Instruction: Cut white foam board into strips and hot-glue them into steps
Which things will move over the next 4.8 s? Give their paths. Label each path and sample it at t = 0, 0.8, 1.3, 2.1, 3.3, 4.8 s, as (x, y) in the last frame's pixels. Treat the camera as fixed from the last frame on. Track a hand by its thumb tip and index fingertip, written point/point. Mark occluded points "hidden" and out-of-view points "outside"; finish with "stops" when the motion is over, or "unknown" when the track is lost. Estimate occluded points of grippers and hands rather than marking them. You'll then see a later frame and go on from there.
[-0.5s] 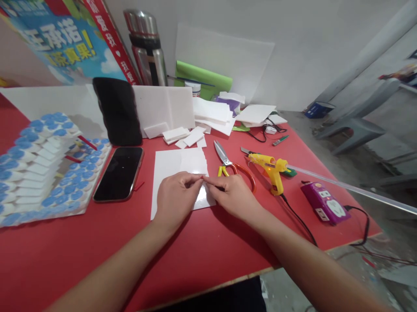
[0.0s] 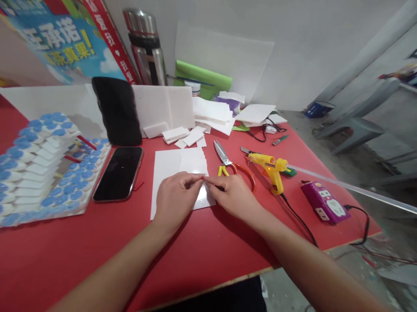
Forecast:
thin red stick: (139, 186) (139, 186) hidden hidden (178, 176) (168, 175)
left hand: (200, 180)/(206, 180) (196, 180)/(200, 180) (129, 187)/(136, 185) (137, 186)/(141, 193) (182, 178)/(180, 181) (174, 175)/(171, 173)
right hand: (210, 185)/(199, 183) (213, 184)/(206, 194) (213, 192)/(213, 204) (218, 184)/(209, 186) (216, 187)/(206, 192) (260, 172)/(268, 180)

